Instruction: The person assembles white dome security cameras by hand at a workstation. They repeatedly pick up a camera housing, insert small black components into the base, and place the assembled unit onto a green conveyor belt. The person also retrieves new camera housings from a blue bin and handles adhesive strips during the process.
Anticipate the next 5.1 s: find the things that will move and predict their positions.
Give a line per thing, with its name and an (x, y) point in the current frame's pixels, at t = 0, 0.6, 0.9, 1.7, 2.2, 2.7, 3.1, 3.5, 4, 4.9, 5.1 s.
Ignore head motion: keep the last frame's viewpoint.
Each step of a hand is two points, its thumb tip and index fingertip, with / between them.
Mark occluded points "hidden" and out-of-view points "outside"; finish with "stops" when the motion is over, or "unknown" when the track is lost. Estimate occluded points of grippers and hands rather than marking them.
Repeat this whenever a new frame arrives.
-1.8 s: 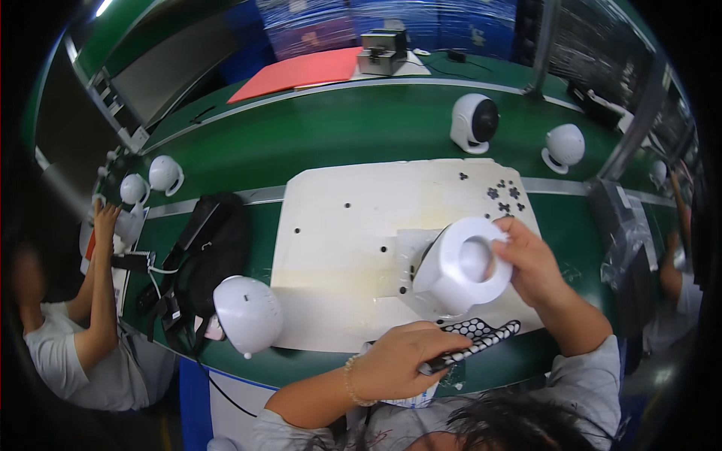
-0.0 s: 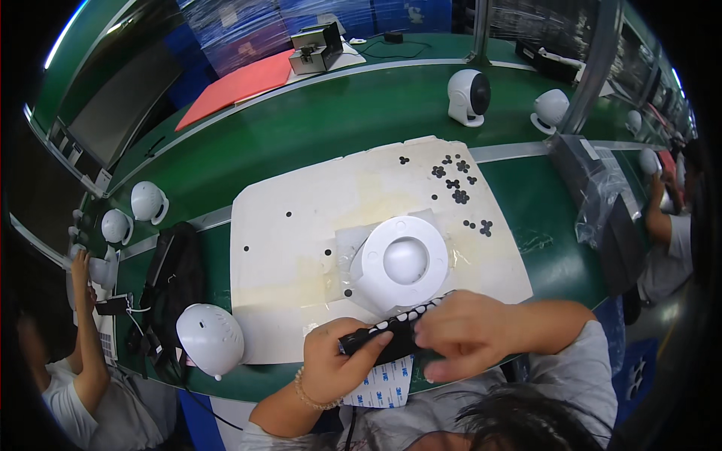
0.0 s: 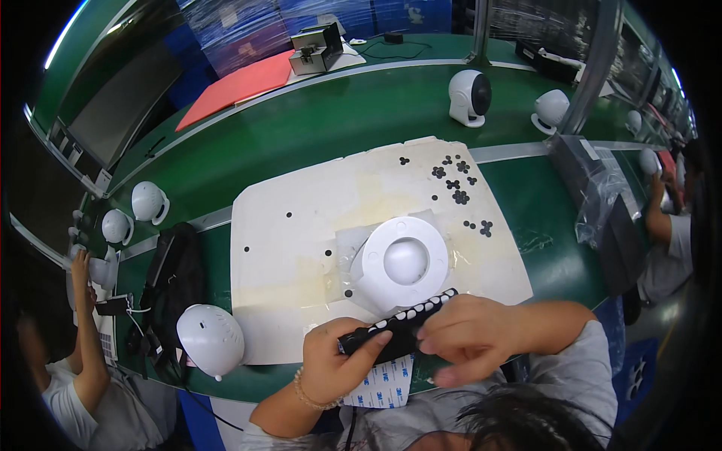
black sheet of adhesive rubber pads: (397, 328) (412, 328) (413, 325) (409, 329) (411, 326) (409, 328) (410, 327) (408, 326) (404, 325) (415, 324) (415, 324)
left hand: (383, 341)/(373, 331) (386, 348)/(393, 334) stops
right hand: (438, 370)/(425, 347) (423, 232)/(409, 171) (425, 235)/(410, 201) (397, 263)/(374, 211) (426, 277)/(414, 263) (428, 299)/(427, 295) (435, 306)/(426, 295) (419, 352)/(410, 332) (419, 347)/(412, 340) (450, 270)/(448, 265) (449, 272)/(447, 264)

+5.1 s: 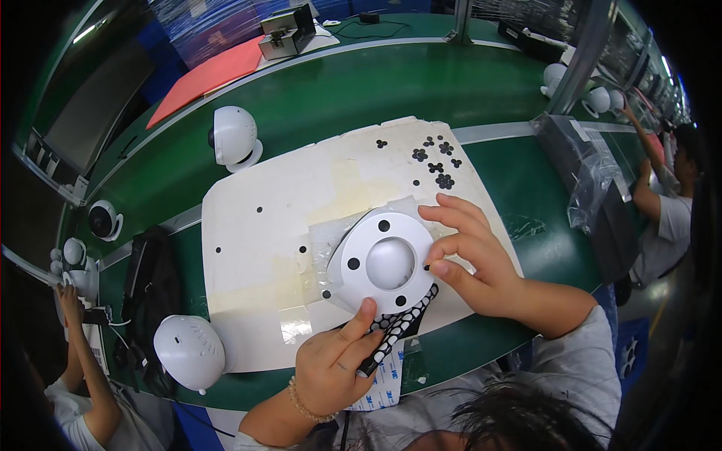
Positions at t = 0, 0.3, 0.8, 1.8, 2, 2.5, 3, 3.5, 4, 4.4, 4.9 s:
white dome camera: (381, 259) (382, 260) (413, 93) (441, 81) stops
white dome camera: (235, 138) (235, 138) (235, 138) (339, 168) (372, 262) (375, 261) (375, 261) (375, 261) (379, 262) (381, 261) (371, 262)
black sheet of adhesive rubber pads: (399, 326) (400, 326) (402, 326) (401, 325) (397, 326) (369, 344) (367, 345) (375, 339) (402, 331) stops
right hand: (434, 271)/(432, 261) (442, 270)/(438, 243) (423, 118)/(418, 112) (358, 136)/(359, 141) (395, 219)/(391, 218) (394, 339)/(385, 325) (403, 359)/(380, 362) (398, 392)/(365, 394) (411, 221)/(399, 148) (412, 232)/(397, 175) (377, 252)/(360, 199)

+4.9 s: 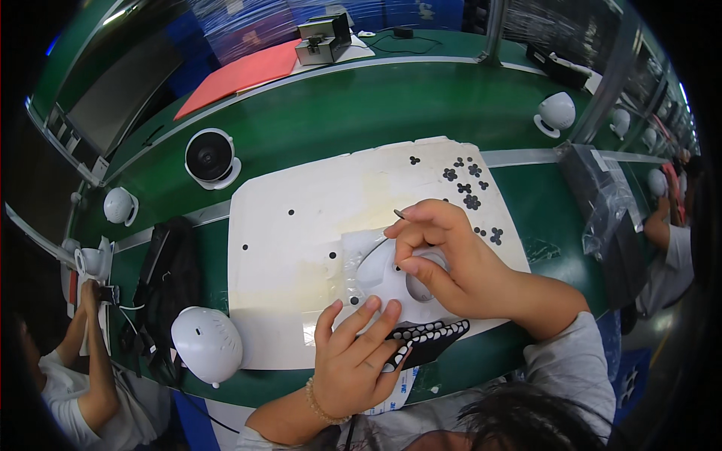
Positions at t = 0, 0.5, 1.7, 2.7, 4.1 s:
white dome camera: (404, 274) (404, 267) (416, 266) (421, 271) (504, 106)
black sheet of adhesive rubber pads: (426, 341) (425, 337) (419, 340) (429, 341) (442, 349)
left hand: (396, 353)/(393, 343) (397, 348)/(393, 341) (402, 341)/(388, 343) (406, 346)/(383, 347) (416, 382)/(428, 364)
right hand: (411, 265)/(403, 215) (421, 279)/(402, 258) (436, 328)/(439, 303) (459, 290)/(456, 281) (499, 138)/(492, 130)

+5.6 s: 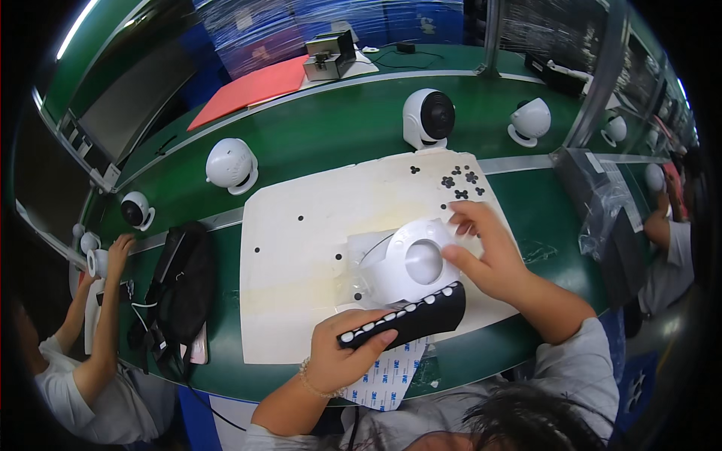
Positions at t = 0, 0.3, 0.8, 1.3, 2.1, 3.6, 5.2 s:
black sheet of adhesive rubber pads: (408, 319) (404, 325) (406, 321) (396, 334) (423, 335) (417, 330) (410, 329)
left hand: (393, 336)/(392, 313) (386, 337)/(387, 321) (382, 331)/(376, 324) (387, 334)/(382, 330) (391, 361)/(408, 335) (393, 347)/(406, 327) (391, 347)/(400, 330)
right hand: (448, 252)/(445, 223) (446, 314)/(440, 292) (461, 296)/(457, 291) (438, 337)/(428, 325) (445, 241)/(446, 178) (437, 294)/(436, 288) (433, 332)/(434, 332)

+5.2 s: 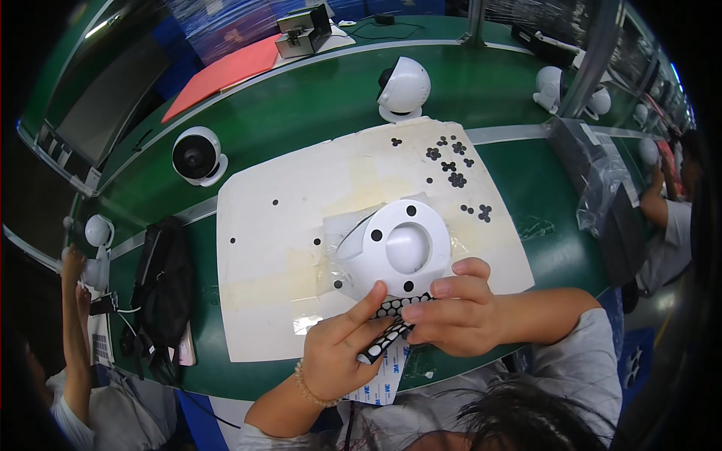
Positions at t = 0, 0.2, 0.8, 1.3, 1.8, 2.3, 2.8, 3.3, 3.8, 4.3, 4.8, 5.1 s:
white dome camera: (395, 248) (393, 247) (395, 247) (374, 135) (554, 85) stops
white dome camera: (403, 88) (403, 88) (403, 88) (403, 88) (403, 88) (449, 127) (385, 257) (389, 256) stops
black sheet of adhesive rubber pads: (395, 321) (409, 317) (409, 317) (417, 323) (413, 316) (409, 317) (399, 317) (383, 329) (381, 333) (385, 331) (412, 319) (412, 319)
left hand: (376, 339)/(385, 321) (375, 335)/(381, 321) (376, 336)/(381, 321) (385, 348)/(392, 326) (382, 350)/(393, 319) (384, 347)/(391, 314) (374, 328)/(367, 316) (378, 335)/(368, 327) (378, 336)/(374, 324) stops
right hand: (419, 325)/(420, 326) (443, 274)/(443, 265) (451, 272)/(446, 253) (413, 138)/(405, 131) (420, 113)/(436, 108) (474, 111)/(469, 108) (426, 259)/(422, 213) (422, 318)/(415, 307) (422, 338)/(403, 337) (414, 372)/(390, 368) (441, 227)/(438, 170) (435, 224)/(430, 159)

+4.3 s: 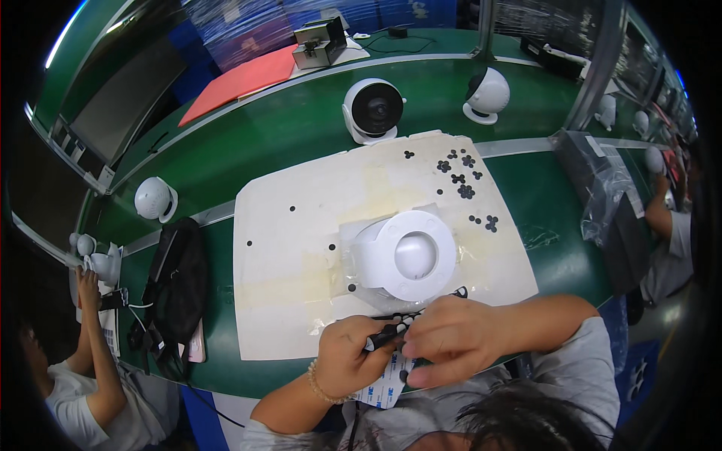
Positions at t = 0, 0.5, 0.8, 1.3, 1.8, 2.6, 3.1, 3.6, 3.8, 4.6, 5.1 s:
white dome camera: (404, 257) (408, 254) (406, 257) (405, 256) (398, 257) (401, 255) (399, 255) (401, 258) (402, 256) (400, 258) (446, 117)
black sheet of adhesive rubber pads: (395, 330) (420, 321) (420, 322) (420, 323) (420, 322) (414, 325) (413, 324) (420, 320) (417, 322) (416, 322) (425, 320)
left hand: (395, 341)/(392, 326) (394, 333)/(388, 321) (393, 336)/(388, 324) (393, 335)/(387, 323) (393, 334)/(387, 321) (392, 330)/(387, 315) (395, 330)/(394, 317) (389, 335)/(395, 316) (386, 334)/(392, 317) (383, 331)/(387, 316) (391, 343)/(401, 319)
right hand: (421, 369)/(399, 361) (449, 234)/(448, 181) (444, 231)/(440, 170) (449, 232)/(453, 194) (406, 241)/(401, 187) (417, 292)/(418, 288) (423, 318)/(416, 294) (455, 281)/(454, 273) (449, 283)/(448, 275) (448, 284)/(438, 259) (462, 143)/(459, 131)

